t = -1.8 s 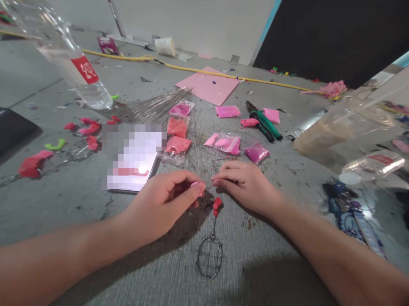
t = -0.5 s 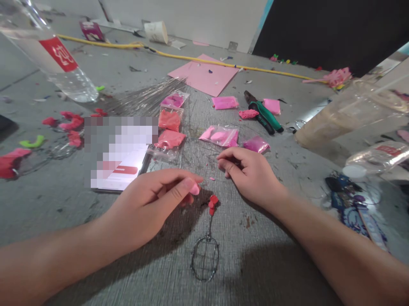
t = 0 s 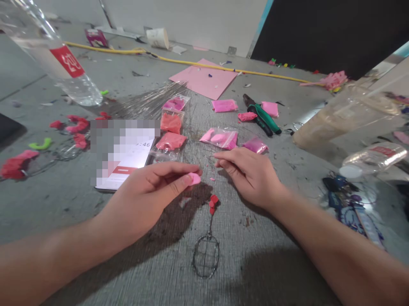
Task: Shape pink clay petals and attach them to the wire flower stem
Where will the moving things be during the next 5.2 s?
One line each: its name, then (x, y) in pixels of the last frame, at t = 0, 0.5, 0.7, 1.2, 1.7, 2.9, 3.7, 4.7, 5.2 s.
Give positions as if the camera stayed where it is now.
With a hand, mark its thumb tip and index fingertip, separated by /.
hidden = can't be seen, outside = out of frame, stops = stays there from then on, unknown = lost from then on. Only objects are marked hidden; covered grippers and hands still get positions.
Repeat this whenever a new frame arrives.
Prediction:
pink clay lump: (195, 178) (197, 186) (195, 194) (186, 172) (181, 168) stops
small pink clay petal: hidden hidden hidden hidden hidden hidden hidden (202, 243) (211, 227)
left hand: (201, 179)/(201, 173) (206, 193)/(205, 183) (206, 197)/(203, 192) (183, 176)/(191, 164) (203, 202)/(206, 209) (203, 204)/(203, 213) (209, 215)/(208, 225) (193, 236)/(195, 250) (192, 218)/(200, 225)
right hand: (223, 166)/(213, 163) (210, 193)/(205, 195) (215, 196)/(214, 203) (212, 185)/(212, 188) (207, 209)/(197, 209) (209, 215)/(203, 214) (203, 233)/(210, 233) (195, 259)/(205, 231) (198, 244)/(207, 212)

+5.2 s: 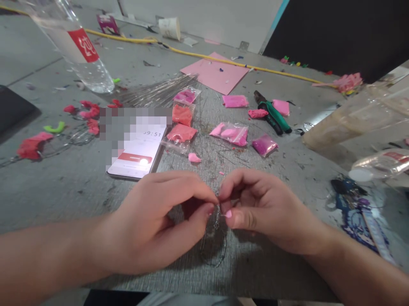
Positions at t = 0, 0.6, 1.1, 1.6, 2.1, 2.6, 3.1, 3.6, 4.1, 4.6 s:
small pink clay petal: (228, 214) hidden hidden (213, 195) (214, 218) (223, 230) (234, 246) (228, 244) (227, 245) (225, 217)
left hand: (205, 206)/(214, 213) (202, 209)/(207, 217) (208, 206)/(209, 216) (218, 201)/(211, 218) (215, 221)/(211, 232) (212, 229)/(213, 238) (215, 241)/(244, 228) (223, 249)/(241, 240) (219, 248)/(237, 244) (224, 227)/(233, 225)
right hand: (217, 228)/(222, 200) (220, 218)/(207, 216) (237, 207)/(245, 225) (217, 210)/(210, 201) (210, 223)/(207, 209) (211, 259)/(219, 215) (221, 254)/(241, 222) (219, 240)/(243, 225) (232, 228)/(243, 239) (236, 221)/(234, 228)

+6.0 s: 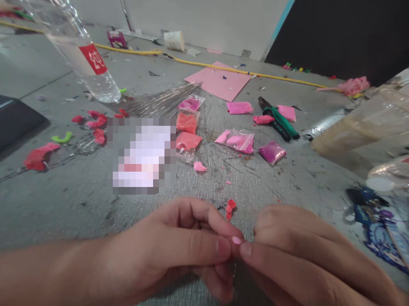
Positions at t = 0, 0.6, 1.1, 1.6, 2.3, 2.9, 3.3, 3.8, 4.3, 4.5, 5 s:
small pink clay petal: (236, 241) (236, 240) (236, 235) hidden hidden hidden (236, 230) (236, 248) (235, 271) (237, 273) (240, 273)
left hand: (233, 247)/(236, 245) (235, 248)/(237, 247) (231, 239)/(234, 249) (233, 241)/(236, 247) (230, 237)/(232, 252) (230, 235)/(234, 254) (227, 229)/(238, 241) (229, 231)/(237, 238) (225, 271)/(256, 267) (227, 281)/(259, 277) (234, 276)/(253, 274)

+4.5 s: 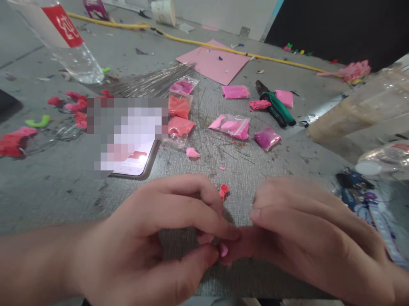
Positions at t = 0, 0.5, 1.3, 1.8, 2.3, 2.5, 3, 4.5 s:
small pink clay petal: (224, 251) (226, 250) (226, 216) (223, 214) (220, 217) (220, 217) (220, 213) (224, 166)
left hand: (215, 258)/(245, 253) (222, 254)/(239, 251) (220, 216)/(228, 218) (219, 215)/(226, 217) (207, 212)/(217, 224) (207, 214)/(218, 221) (206, 204)/(218, 215) (188, 156)/(197, 155)
right hand: (236, 219)/(262, 242) (233, 228)/(255, 224) (224, 213)/(251, 208) (231, 211)/(236, 219) (232, 217)/(235, 228) (232, 216)/(235, 225) (225, 218)/(231, 220) (227, 162)/(227, 166)

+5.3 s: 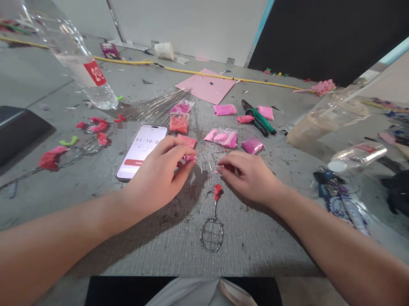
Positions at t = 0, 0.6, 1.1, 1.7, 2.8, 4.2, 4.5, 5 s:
pink clay lump: (190, 157) (194, 169) (194, 170) (189, 183) hidden hidden hidden hidden
small pink clay petal: hidden hidden hidden hidden hidden (210, 195) (209, 184) (207, 180)
left hand: (192, 161)/(196, 157) (205, 172)/(201, 171) (207, 171)/(204, 162) (198, 186)/(206, 183) (185, 173)/(196, 173) (212, 194)/(205, 203) (211, 186)/(206, 195) (217, 192)/(208, 187)
right hand: (220, 169)/(219, 170) (211, 160)/(204, 159) (210, 175)/(200, 172) (237, 155)/(240, 170) (225, 164)/(216, 160) (206, 200)/(203, 196) (214, 187)/(209, 188) (219, 188)/(210, 187)

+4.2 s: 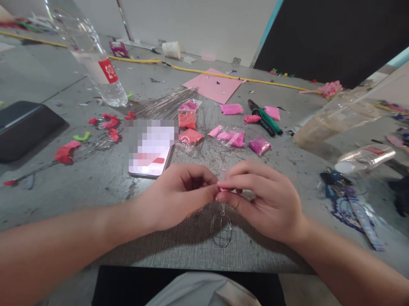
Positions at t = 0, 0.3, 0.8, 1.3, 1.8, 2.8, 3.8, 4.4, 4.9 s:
small pink clay petal: (223, 190) (222, 179) (220, 176) (227, 180) (237, 186) hidden hidden (220, 195) (221, 202)
left hand: (224, 190)/(217, 198) (224, 182)/(218, 191) (231, 187)/(220, 183) (227, 177)/(218, 184) (224, 184)/(218, 194) (222, 180)/(214, 192) (223, 187)/(216, 196) (221, 195)/(218, 203) (220, 202)/(220, 206)
right hand: (220, 195)/(218, 190) (228, 182)/(223, 182) (232, 183)/(225, 182) (229, 184)/(227, 185) (234, 191)/(236, 191) (230, 175)/(225, 172) (219, 191)/(215, 189) (227, 194)/(213, 195) (227, 203)/(215, 201)

